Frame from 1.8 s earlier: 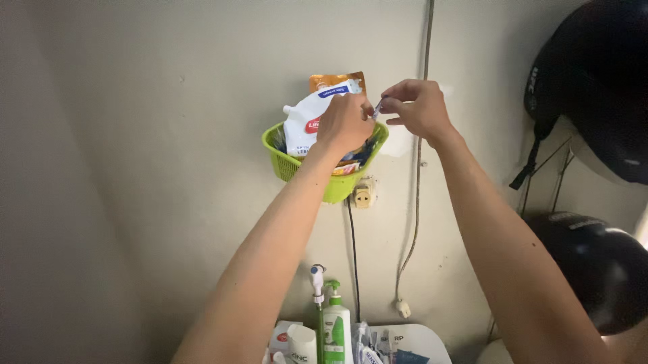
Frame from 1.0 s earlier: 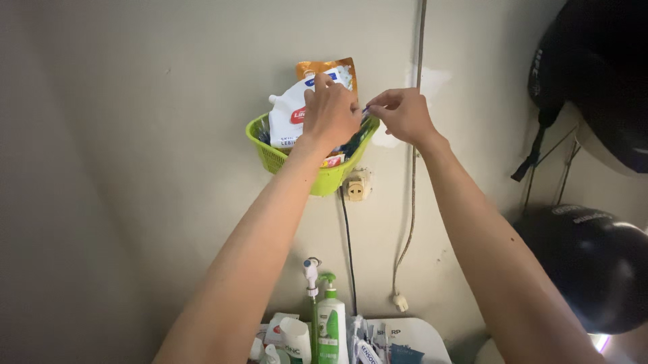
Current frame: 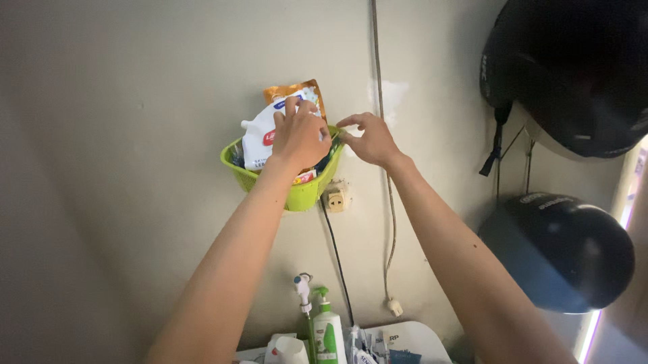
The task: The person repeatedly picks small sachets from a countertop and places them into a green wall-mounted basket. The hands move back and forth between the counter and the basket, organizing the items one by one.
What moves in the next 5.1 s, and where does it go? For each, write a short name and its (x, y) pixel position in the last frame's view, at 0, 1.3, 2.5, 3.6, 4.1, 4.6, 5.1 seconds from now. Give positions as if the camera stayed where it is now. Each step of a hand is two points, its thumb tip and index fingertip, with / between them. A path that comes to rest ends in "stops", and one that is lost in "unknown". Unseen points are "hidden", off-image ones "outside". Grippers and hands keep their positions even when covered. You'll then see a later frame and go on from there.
left hand: (325, 137)/(322, 136) (305, 159)/(303, 156) outside outside outside outside outside
right hand: (341, 138)/(340, 127) (329, 132)/(329, 118) outside outside outside outside outside

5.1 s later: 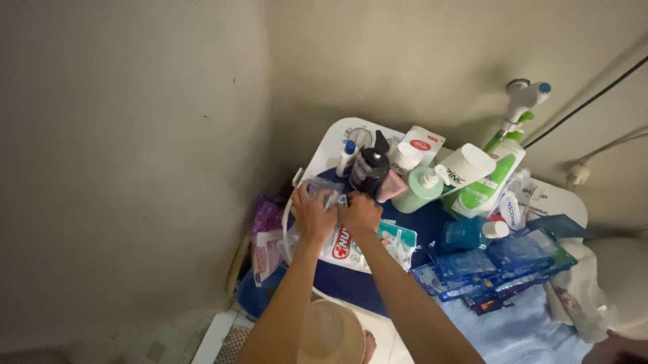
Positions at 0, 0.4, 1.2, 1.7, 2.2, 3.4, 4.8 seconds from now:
small green and white sachet: (341, 201) (339, 204) (358, 199) (362, 198) (406, 169) hidden hidden
clear plastic bag: (317, 199) (316, 199) (311, 212) (302, 238) hidden hidden hidden
left hand: (334, 207)/(330, 194) (332, 204)/(325, 192) (331, 195)/(326, 188) (354, 199)/(351, 195) (392, 173)/(387, 165) unknown
right hand: (338, 205)/(348, 199) (340, 205)/(344, 199) (364, 196)/(367, 195) (370, 198)/(369, 195) (408, 180)/(410, 175) unknown

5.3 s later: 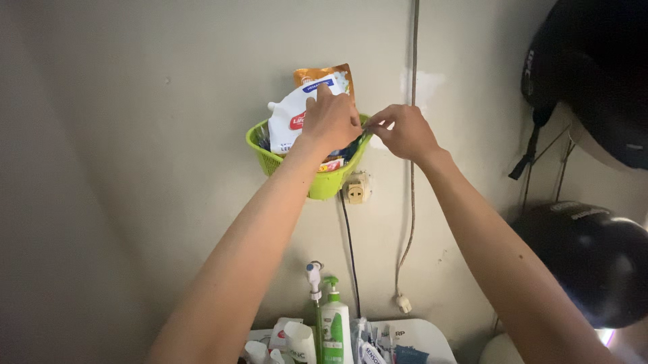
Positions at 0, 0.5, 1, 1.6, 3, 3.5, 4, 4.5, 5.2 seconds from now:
left hand: (356, 129)/(354, 130) (338, 122)/(347, 123) (283, 121)/(296, 110) (252, 199)/(257, 190) (234, 313)/(241, 306) (251, 330)/(256, 323) outside outside outside
right hand: (372, 129)/(370, 127) (376, 128)/(372, 112) (354, 124)/(351, 114) (261, 201)/(259, 186) (274, 315)/(272, 305) (294, 321)/(290, 312) outside/(313, 363) outside outside

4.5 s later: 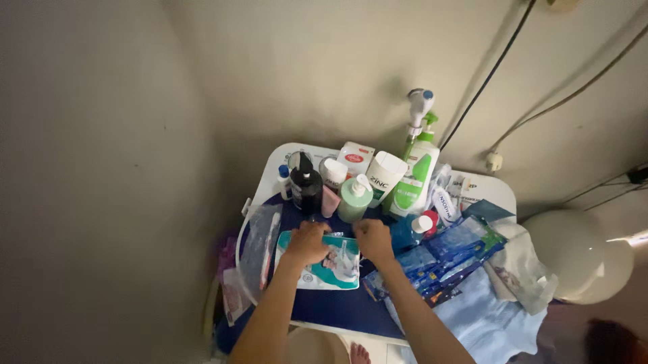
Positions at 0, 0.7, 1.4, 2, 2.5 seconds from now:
small green and white sachet: hidden (333, 235) (340, 225) (351, 214) (370, 198)
left hand: (325, 247)/(328, 232) (321, 229)/(323, 225) (331, 225)/(327, 223) (341, 216)/(341, 215) (361, 193)/(361, 192)
right hand: (357, 227)/(356, 227) (343, 235)/(347, 234) (352, 228)/(353, 225) (365, 218)/(364, 216) (384, 208)/(381, 203)

